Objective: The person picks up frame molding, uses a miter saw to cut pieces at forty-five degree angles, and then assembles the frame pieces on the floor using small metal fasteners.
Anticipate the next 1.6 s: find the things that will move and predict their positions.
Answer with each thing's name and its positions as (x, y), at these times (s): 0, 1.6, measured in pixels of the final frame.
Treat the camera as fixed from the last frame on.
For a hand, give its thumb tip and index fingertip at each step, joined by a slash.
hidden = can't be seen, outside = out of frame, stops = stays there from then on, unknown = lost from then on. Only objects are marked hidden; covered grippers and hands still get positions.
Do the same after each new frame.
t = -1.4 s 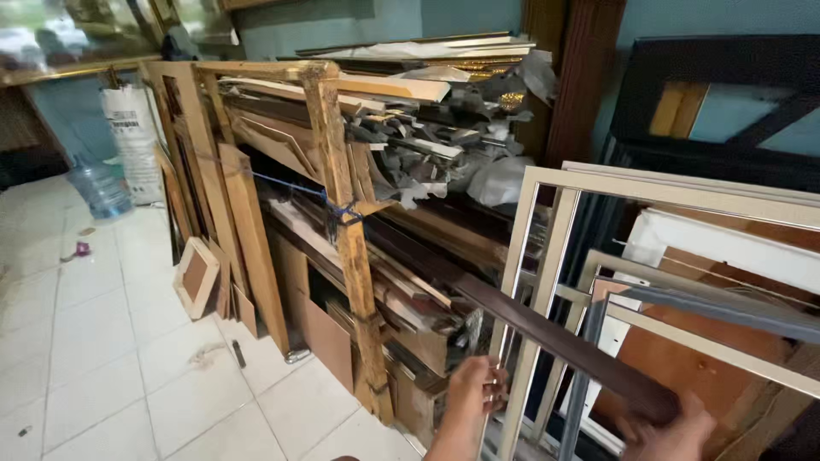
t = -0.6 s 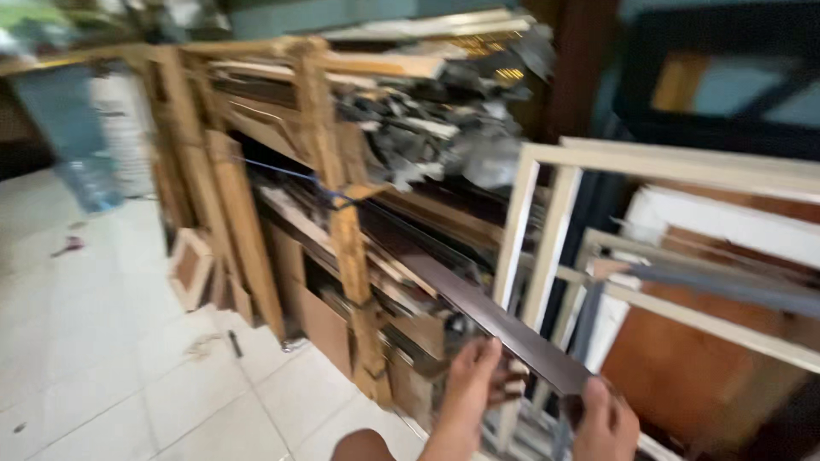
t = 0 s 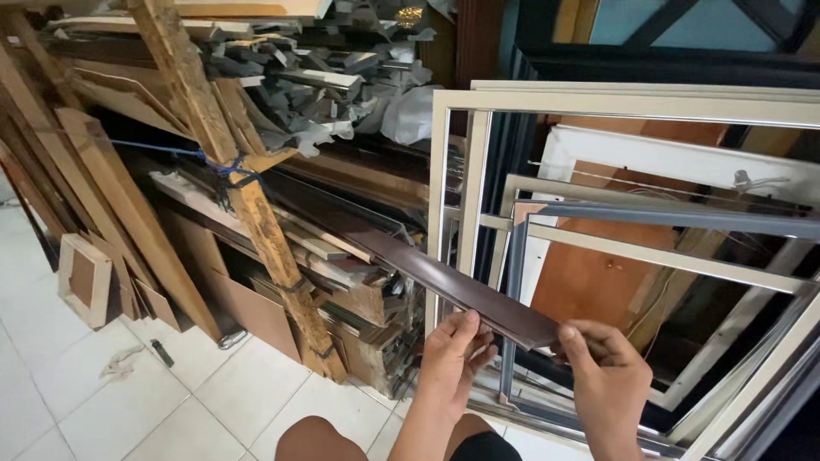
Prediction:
dark brown molding strip: (429, 275) (333, 217)
left hand: (475, 314)/(472, 324) (321, 417)/(325, 419)
right hand: (564, 330)/(567, 326) (357, 283)/(371, 265)

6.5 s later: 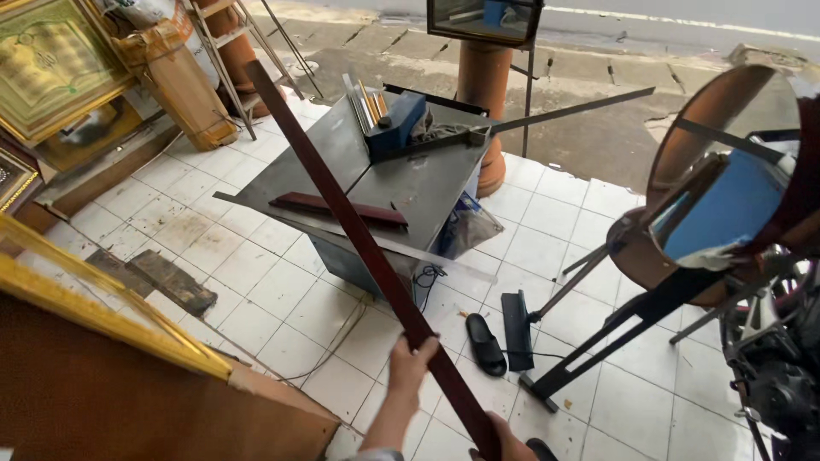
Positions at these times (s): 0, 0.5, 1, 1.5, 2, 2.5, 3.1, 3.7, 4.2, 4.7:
long red-brown molding strip: (372, 256) (352, 198) (330, 157) (337, 122) (345, 101) (346, 98) (347, 97) (348, 91) (338, 100) (338, 120)
mitered red-brown frame piece: (346, 206) (346, 206) (346, 206) (346, 206) (352, 219) (350, 249) (358, 259) stops
mitered red frame piece with cream back: (333, 214) (333, 214) (333, 214) (333, 214) (333, 214) (339, 251) (353, 281) stops
small red molding offcut: hidden hidden hidden hidden hidden hidden hidden hidden (405, 186) (493, 207)
left hand: (436, 339)/(427, 331) (357, 224)/(353, 217) (339, 188)/(331, 181) (353, 162)/(340, 146) (363, 139)/(352, 127) (363, 142)/(355, 127) (363, 140)/(355, 125) (366, 137)/(356, 120) (345, 170)/(350, 144) (342, 194)/(342, 165)
right hand: (470, 450)/(486, 410) (424, 300)/(436, 283) (371, 225)/(385, 215) (358, 178)/(362, 184) (384, 194)/(401, 189) (367, 222)/(370, 215) (400, 201)/(407, 189) (397, 183)/(408, 180) (396, 190)/(412, 192) (493, 203)/(493, 219)

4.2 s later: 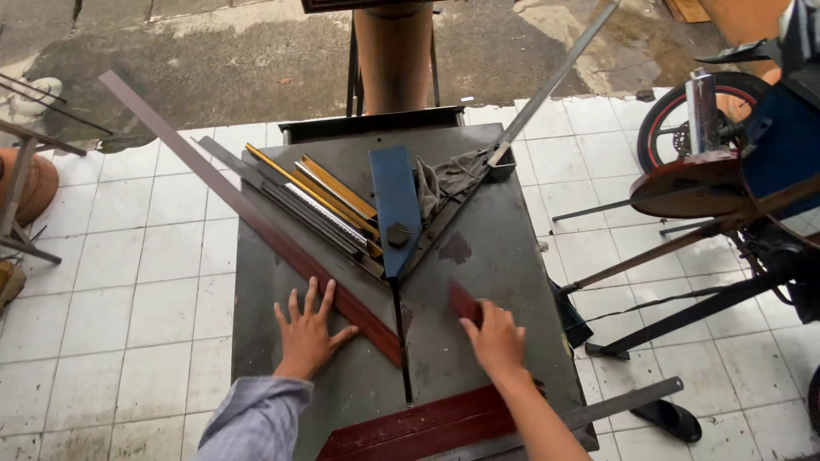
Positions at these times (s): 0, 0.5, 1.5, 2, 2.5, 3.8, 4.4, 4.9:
long red-brown molding strip: (263, 224) (279, 252) (293, 256) (274, 275) (235, 436) (319, 431) (349, 392) (365, 360)
mitered red-brown frame piece: (429, 415) (429, 415) (429, 415) (429, 415) (429, 415) (504, 426) (460, 425) (460, 425)
mitered red frame piece with cream back: (433, 437) (433, 437) (433, 437) (433, 437) (433, 437) (458, 443) (479, 435) (479, 435)
small red molding offcut: (464, 303) (553, 249) hidden hidden hidden hidden hidden hidden
black pen: (509, 368) (509, 368) (509, 368) (509, 368) (509, 368) (509, 368) (484, 375) (486, 371)
left hand: (357, 329)/(331, 282) (369, 358)/(335, 315) (391, 345)/(354, 306) (373, 346)/(362, 311) (273, 443)/(260, 406) (335, 449)/(313, 415) (361, 401)/(335, 370) (343, 419)/(335, 398)
right hand: (463, 320)/(477, 306) (559, 248)/(558, 261) (535, 256)/(523, 277) (408, 373)/(430, 353) (484, 362)/(521, 331) (497, 441)/(469, 412) (473, 385)/(470, 366) (431, 274)/(450, 249)

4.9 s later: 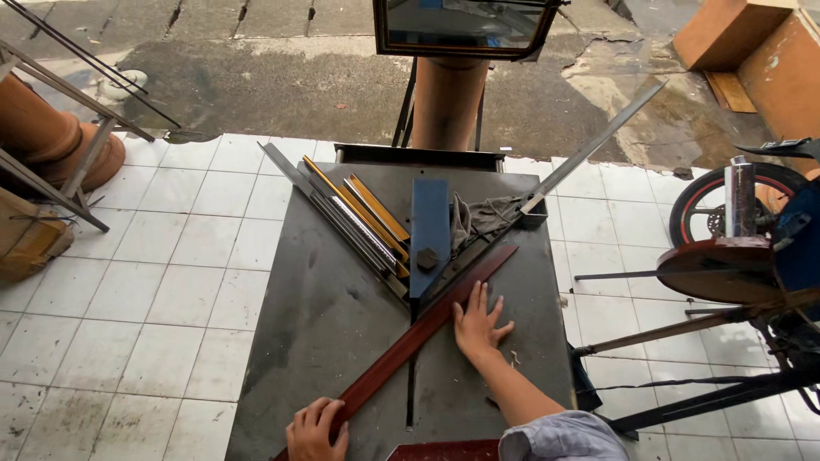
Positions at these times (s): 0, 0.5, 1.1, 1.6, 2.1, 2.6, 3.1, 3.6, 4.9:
long red-brown molding strip: (378, 371) (383, 359) (376, 366) (374, 368) (371, 354) (363, 340) (349, 387) (219, 454) (339, 270)
mitered red-brown frame piece: hidden hidden hidden hidden hidden hidden hidden (483, 345) (486, 442)
left hand: (346, 425)/(343, 402) (371, 390)/(370, 366) (374, 382)/(371, 369) (373, 385)/(372, 372) (375, 362)/(374, 355) (378, 343)/(378, 336) (355, 397)/(365, 375) (294, 407)/(311, 371) (385, 325)/(348, 289)
right hand: (455, 302)/(477, 283) (475, 277)/(495, 261) (493, 263)/(511, 249) (463, 329)/(457, 296) (476, 308)/(457, 283) (471, 292)/(457, 267) (467, 319)/(458, 304) (460, 359)/(432, 352) (487, 342)/(491, 324)

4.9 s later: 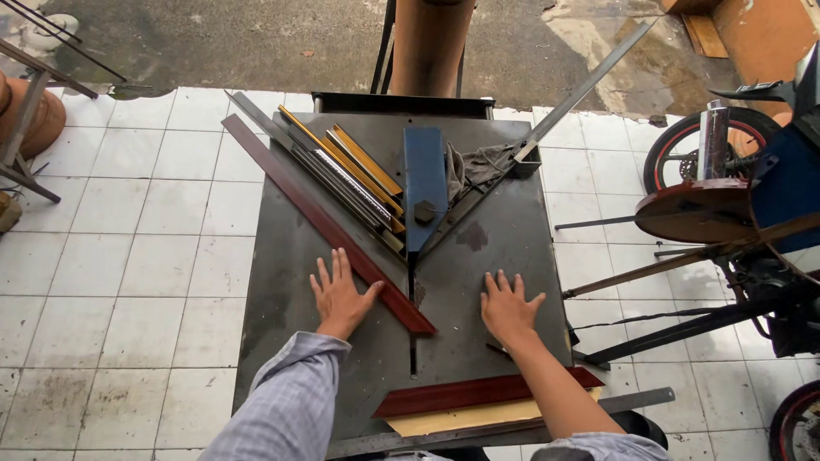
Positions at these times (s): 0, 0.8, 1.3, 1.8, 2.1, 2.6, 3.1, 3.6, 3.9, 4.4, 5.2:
long red-brown molding strip: (331, 230) (331, 198) (334, 182) (317, 217) (301, 262) (326, 302) (357, 301) (329, 317) (391, 319) (407, 294) (420, 281)
small red molding offcut: hidden hidden hidden (419, 307) (510, 281) (554, 255) hidden hidden hidden hidden hidden
left hand: (383, 284)/(342, 250) (383, 249)/(344, 217) (384, 228)/(349, 200) (361, 298)/(354, 245) (359, 333)/(354, 294) (387, 330)/(381, 301) (387, 308)/(379, 313) (311, 332)/(307, 303) (392, 333)/(379, 308) (367, 357)/(363, 328) (379, 334)/(380, 318)
right hand: (485, 295)/(487, 277) (490, 293)/(483, 270) (490, 272)/(483, 249) (419, 321)/(433, 299) (506, 289)/(512, 292) (556, 255)/(555, 262) (552, 229)/(545, 235) (502, 323)/(494, 337) (460, 301)/(467, 278) (462, 244)/(480, 225) (454, 263)/(458, 242)

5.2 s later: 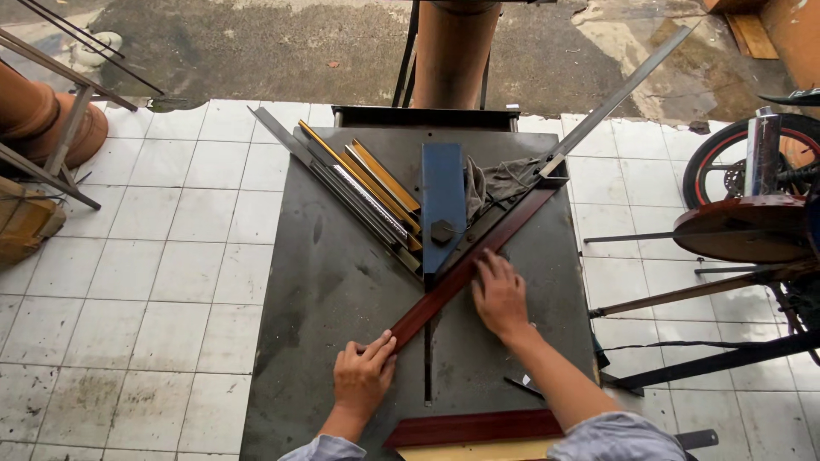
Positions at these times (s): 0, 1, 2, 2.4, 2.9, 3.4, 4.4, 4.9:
long red-brown molding strip: (436, 301) (439, 255) (293, 377) (334, 368) (428, 341) (428, 288) (392, 307) (417, 308)
mitered red-brown frame piece: hidden hidden (497, 345) (506, 418) stops
short red molding block: hidden hidden hidden hidden hidden hidden (486, 306) (447, 306)
left hand: (392, 355)/(394, 339) (393, 309)/(394, 298) (281, 412)/(279, 382) (316, 398)/(319, 375) (395, 356)/(399, 333) (393, 300)/(391, 290) (372, 319)/(381, 304) (398, 321)/(400, 307)
right hand: (473, 282)/(477, 260) (484, 258)/(461, 236) (457, 377)/(442, 345) (457, 442)/(446, 412) (460, 349)/(460, 328) (465, 292)/(472, 280) (498, 311)/(501, 292) (449, 314)/(455, 298)

